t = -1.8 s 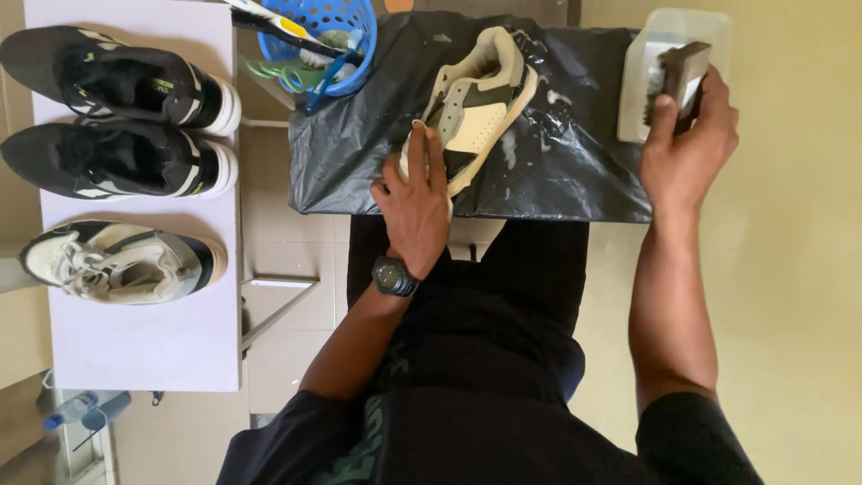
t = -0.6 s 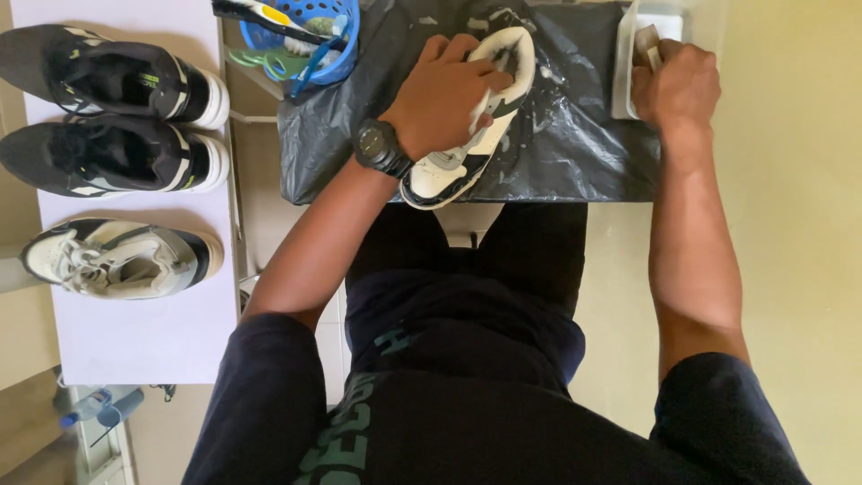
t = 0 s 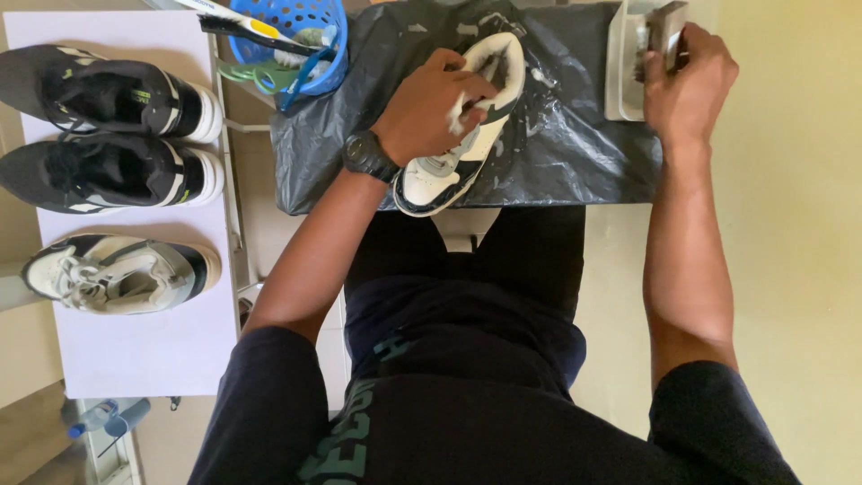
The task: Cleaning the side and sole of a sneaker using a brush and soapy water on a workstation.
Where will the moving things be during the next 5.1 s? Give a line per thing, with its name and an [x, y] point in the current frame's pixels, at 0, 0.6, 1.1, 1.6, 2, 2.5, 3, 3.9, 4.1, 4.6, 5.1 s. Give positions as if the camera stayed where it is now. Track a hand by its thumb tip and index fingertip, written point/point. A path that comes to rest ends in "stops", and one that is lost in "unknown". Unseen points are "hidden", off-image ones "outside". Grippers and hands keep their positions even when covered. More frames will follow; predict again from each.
brown wooden scrub brush: [661, 38] [675, 25] [670, 32] [668, 35] [664, 37] [653, 25] [590, 56] [454, 72] [438, 86] [472, 53] [463, 79]
left hand: [480, 107]/[492, 91] [479, 99]/[471, 104] [463, 91]/[463, 61] [434, 74]/[425, 43] [429, 84]/[425, 48] [456, 104]/[447, 69] [437, 91]/[438, 69] [439, 106]/[442, 80] [436, 112]/[435, 121] [438, 98]/[441, 72] [437, 98]/[441, 74]
right hand: [658, 50]/[680, 55] [662, 47]/[680, 30] [656, 51]/[675, 33] [655, 53]/[672, 41] [654, 57]/[672, 44] [642, 44]/[667, 21] [583, 73]/[593, 60] [482, 84]/[464, 56] [457, 84]/[447, 66] [502, 70]/[476, 34] [439, 105]/[456, 52]

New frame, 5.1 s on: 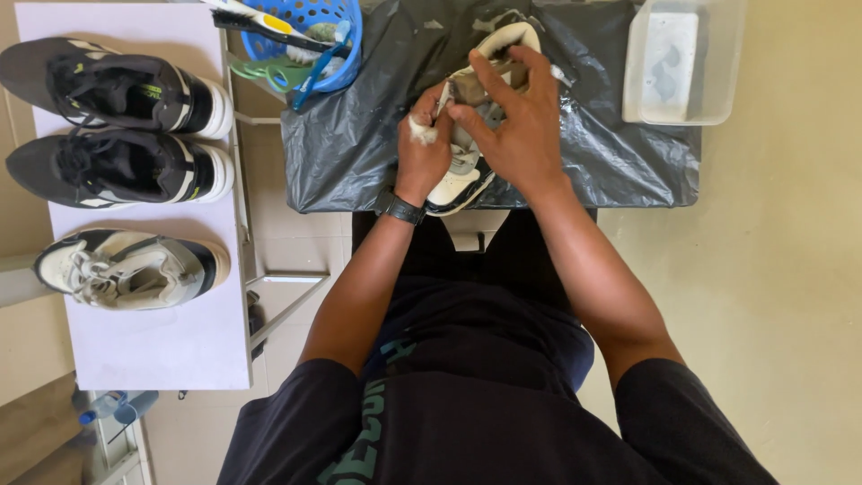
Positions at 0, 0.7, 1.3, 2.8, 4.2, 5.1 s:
brown wooden scrub brush: [478, 85] [458, 102] [472, 89] [475, 87] [475, 84] [454, 101]
right hand: [453, 111]/[471, 57] [443, 113]/[467, 87] [460, 105]/[479, 75] [462, 98]/[482, 71] [462, 97]/[480, 71] [440, 113]/[459, 90]

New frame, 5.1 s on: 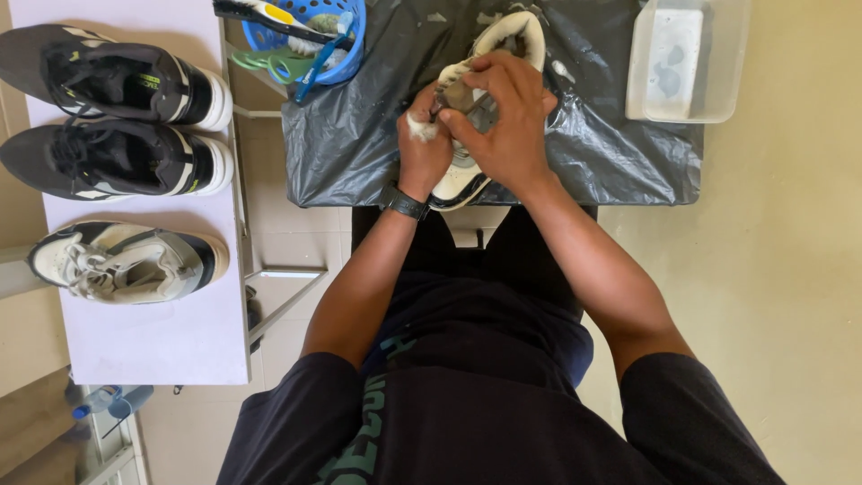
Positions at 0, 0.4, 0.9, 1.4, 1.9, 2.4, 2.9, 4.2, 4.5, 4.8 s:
brown wooden scrub brush: [461, 96] [481, 76] [457, 107] [463, 94] [479, 86] [450, 119] [481, 77] [477, 75] [471, 89] [446, 116]
right hand: [446, 108]/[466, 85] [468, 88]/[487, 65] [445, 121]/[465, 95] [454, 105]/[474, 84] [469, 98]/[488, 75] [437, 141]/[457, 111] [470, 92]/[488, 69] [464, 91]/[483, 67] [459, 102]/[479, 81] [431, 136]/[449, 107]

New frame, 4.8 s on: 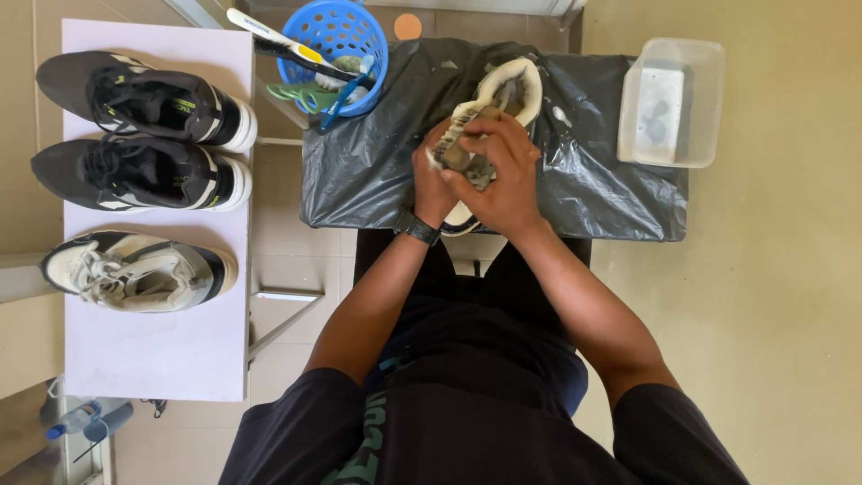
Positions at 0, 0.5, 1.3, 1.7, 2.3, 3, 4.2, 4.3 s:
brown wooden scrub brush: [458, 148] [485, 118] [463, 149] [466, 137] [481, 131] [478, 128] [476, 135] [491, 117]
right hand: [443, 166]/[461, 141] [468, 131]/[487, 109] [449, 162]/[468, 141] [449, 151]/[470, 126] [469, 143]/[488, 122] [461, 142]/[483, 121] [465, 147]/[484, 126] [478, 134]/[496, 113]

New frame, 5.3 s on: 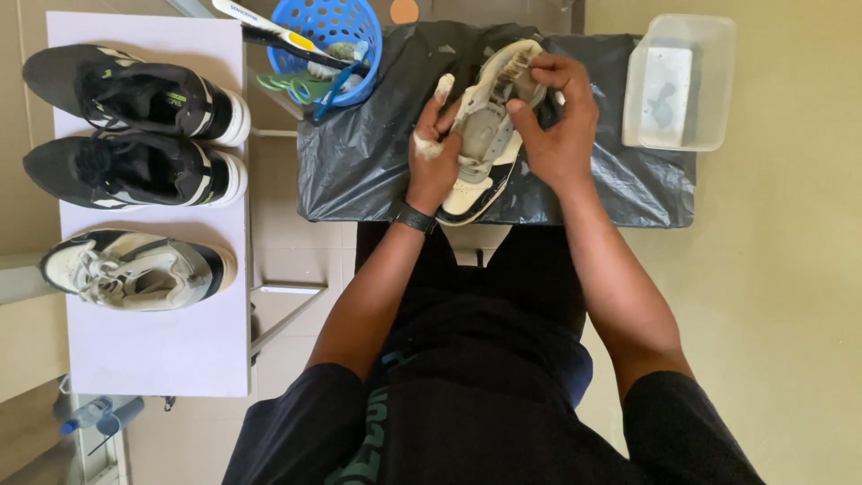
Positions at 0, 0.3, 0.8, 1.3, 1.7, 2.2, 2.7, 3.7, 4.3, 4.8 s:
brown wooden scrub brush: [523, 81] [487, 107] [492, 95] [481, 112] [459, 133] [493, 101] [473, 130] [487, 113] [576, 117] [564, 126]
left hand: [457, 133]/[444, 91] [459, 133]/[442, 84] [455, 131]/[437, 83] [459, 131]/[435, 88] [466, 134]/[431, 91] [454, 131]/[430, 87] [462, 132]/[431, 86] [456, 135]/[433, 84] [475, 128]/[461, 94] [504, 137]/[508, 125]
right hand: [514, 100]/[535, 81] [475, 126]/[494, 99] [476, 111]/[498, 92] [470, 130]/[490, 110] [451, 155]/[472, 132] [481, 117]/[501, 96] [464, 153]/[483, 131] [482, 133]/[499, 110] [585, 141]/[603, 119] [573, 136]/[583, 98]

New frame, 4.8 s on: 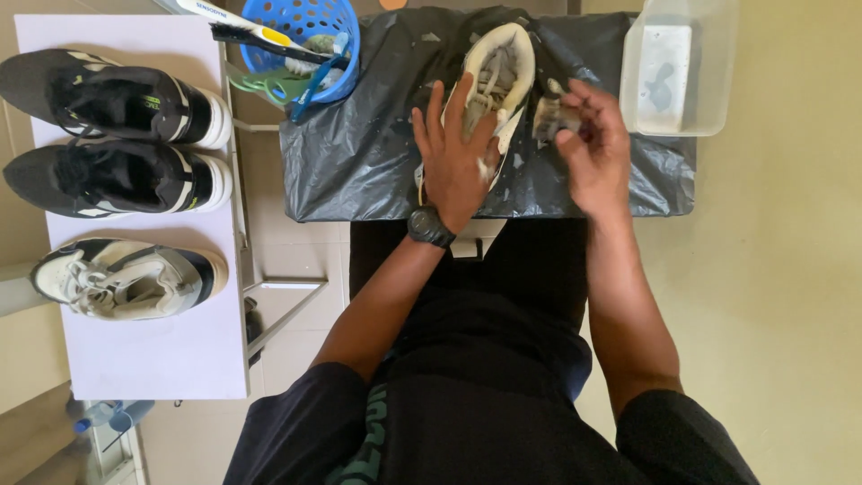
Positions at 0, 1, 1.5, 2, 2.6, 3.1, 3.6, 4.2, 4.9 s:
brown wooden scrub brush: [555, 120] [538, 153] [536, 153] [545, 151] [500, 178] [505, 176] [510, 179] [511, 176] [546, 170]
left hand: [493, 132]/[497, 120] [488, 142]/[483, 151] [489, 83]/[485, 79] [486, 121]/[487, 104] [458, 125]/[455, 68] [455, 151]/[471, 114] [455, 148]/[466, 109] [457, 160]/[458, 121] [459, 137]/[444, 141]
right hand: [564, 131]/[574, 90] [531, 162]/[526, 126] [528, 165]/[528, 126] [533, 161]/[537, 124] [488, 192]/[493, 131] [494, 186]/[499, 135] [499, 190]/[507, 142] [499, 192]/[508, 139] [535, 193]/[551, 127]

